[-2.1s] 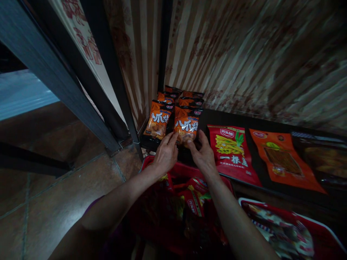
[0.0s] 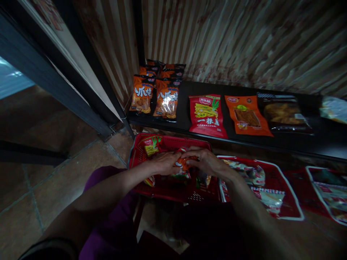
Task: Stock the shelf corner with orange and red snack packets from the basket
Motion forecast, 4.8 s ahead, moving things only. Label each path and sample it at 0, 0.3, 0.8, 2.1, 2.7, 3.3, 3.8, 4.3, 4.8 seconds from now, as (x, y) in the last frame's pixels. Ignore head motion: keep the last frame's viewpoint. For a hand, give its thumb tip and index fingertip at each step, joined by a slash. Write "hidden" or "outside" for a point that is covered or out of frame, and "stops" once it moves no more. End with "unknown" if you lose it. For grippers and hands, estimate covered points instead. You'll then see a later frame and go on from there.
orange and black snack packet: (181, 165) (179, 161) (176, 162) (168, 151) (168, 147) (154, 123) (153, 123) (159, 117) (162, 115)
left hand: (180, 171)/(181, 160) (180, 160)/(179, 153) (179, 160)/(178, 153) (168, 135)/(169, 135) (164, 128)/(166, 128) (140, 110)/(143, 112) (138, 110)/(142, 112) (148, 114)/(151, 111) (159, 122)/(153, 110)
right hand: (186, 161)/(179, 160) (185, 147)/(183, 138) (183, 140)/(181, 145) (180, 128)/(180, 134) (185, 124)/(177, 125) (166, 143)/(163, 140) (163, 145)/(163, 143) (168, 139)/(170, 140) (170, 135)/(171, 136)

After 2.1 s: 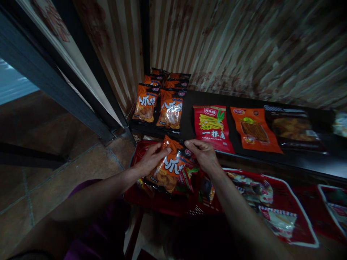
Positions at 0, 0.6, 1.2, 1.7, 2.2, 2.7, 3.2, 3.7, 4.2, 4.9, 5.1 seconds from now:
orange and black snack packet: (171, 165) (171, 161) (157, 135) (156, 135) (163, 130) (166, 127) (166, 128) (166, 127) (167, 126) stops
left hand: (171, 149)/(173, 148) (167, 141)/(169, 140) (144, 123)/(146, 123) (141, 122)/(145, 123) (152, 127)/(154, 122) (162, 136)/(156, 121) (161, 134)/(156, 121) (156, 132)/(155, 119) (162, 143)/(154, 119) (162, 142)/(155, 118) (162, 140)/(154, 118)
right hand: (185, 142)/(184, 147) (190, 138)/(181, 136) (169, 158)/(166, 152) (166, 159)/(166, 156) (171, 154)/(174, 155) (174, 150)/(175, 150) (176, 150)/(177, 147) (175, 150)/(177, 147) (175, 150)/(177, 146) (175, 149)/(177, 140) (176, 149)/(178, 140)

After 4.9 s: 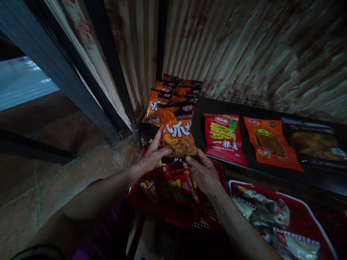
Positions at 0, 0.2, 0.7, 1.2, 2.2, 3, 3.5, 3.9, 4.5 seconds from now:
orange and black snack packet: (178, 132) (179, 131) (182, 127) (180, 136) (177, 136) (189, 163) (190, 162) (191, 158) (190, 157)
left hand: (173, 149)/(166, 124) (172, 147)/(165, 124) (172, 145)/(167, 122) (176, 144)/(174, 126) (179, 144)/(172, 130) (190, 170)/(191, 151) (187, 171)/(190, 155) (182, 177)/(185, 153) (179, 169)/(183, 149)
right hand: (186, 157)/(188, 147) (186, 157)/(189, 148) (189, 154)/(194, 143) (186, 165)/(191, 150) (175, 173)/(173, 158) (209, 151)/(203, 145) (206, 148)/(203, 148) (207, 145)/(207, 147) (209, 142)/(209, 147)

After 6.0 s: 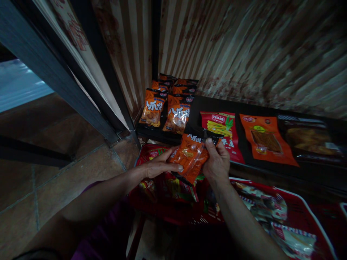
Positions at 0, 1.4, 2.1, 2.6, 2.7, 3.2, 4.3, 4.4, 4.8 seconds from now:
orange and black snack packet: (190, 155) (190, 154) (178, 133) (179, 128) (188, 132) (209, 122) (198, 125) stops
left hand: (183, 170)/(184, 147) (186, 167)/(186, 147) (180, 146)/(170, 127) (176, 140)/(171, 121) (180, 145)/(177, 123) (187, 145)/(183, 129) (183, 148)/(184, 143) (182, 148)/(183, 141) (180, 150)/(180, 138)
right hand: (208, 139)/(208, 145) (209, 139)/(208, 140) (185, 155)/(198, 137) (175, 159)/(196, 134) (183, 155)/(203, 133) (216, 145)/(220, 133) (196, 148)/(202, 136) (193, 149)/(201, 135) (191, 151)/(199, 137)

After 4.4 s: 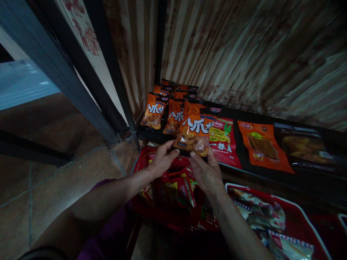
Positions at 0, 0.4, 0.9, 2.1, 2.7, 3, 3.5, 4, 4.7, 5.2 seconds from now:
orange and black snack packet: (197, 129) (196, 131) (191, 128) (180, 123) (165, 132) (163, 132) (166, 131) (174, 126) (177, 125) (176, 123)
left hand: (181, 150)/(183, 144) (180, 153)/(180, 141) (172, 148)/(170, 135) (163, 144)/(163, 132) (153, 148)/(152, 134) (157, 146)/(152, 132) (162, 142)/(155, 130) (169, 138)/(161, 129) (172, 138)/(165, 127) (167, 136)/(162, 124)
right hand: (192, 152)/(200, 138) (190, 153)/(198, 141) (185, 149)/(193, 139) (178, 145)/(181, 138) (167, 149)/(169, 141) (167, 149)/(168, 141) (168, 147)/(170, 139) (174, 145)/(176, 137) (178, 145)/(181, 136) (180, 144)/(183, 136)

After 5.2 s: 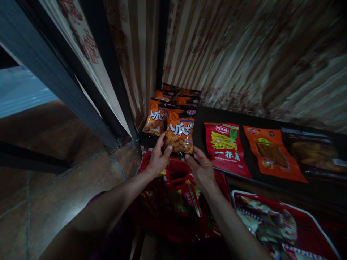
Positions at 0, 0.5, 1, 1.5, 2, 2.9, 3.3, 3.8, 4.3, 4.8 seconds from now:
orange and black snack packet: (181, 131) (181, 134) (181, 136) (182, 137) (165, 125) (158, 124) (158, 124) (159, 125) (160, 124) (159, 120)
left hand: (171, 145)/(165, 132) (170, 148)/(166, 135) (169, 149)/(167, 137) (169, 148)/(167, 138) (153, 139)/(152, 126) (158, 140)/(148, 124) (158, 141)/(149, 124) (158, 140)/(150, 124) (159, 139)/(151, 124) (158, 135)/(150, 119)
right hand: (186, 154)/(188, 145) (186, 156)/(186, 147) (200, 151)/(200, 143) (201, 133)/(204, 127) (163, 135)/(182, 119) (160, 133)/(163, 117) (173, 115)/(174, 103) (185, 92)/(182, 92) (170, 91)/(168, 90) (173, 85)/(172, 87)

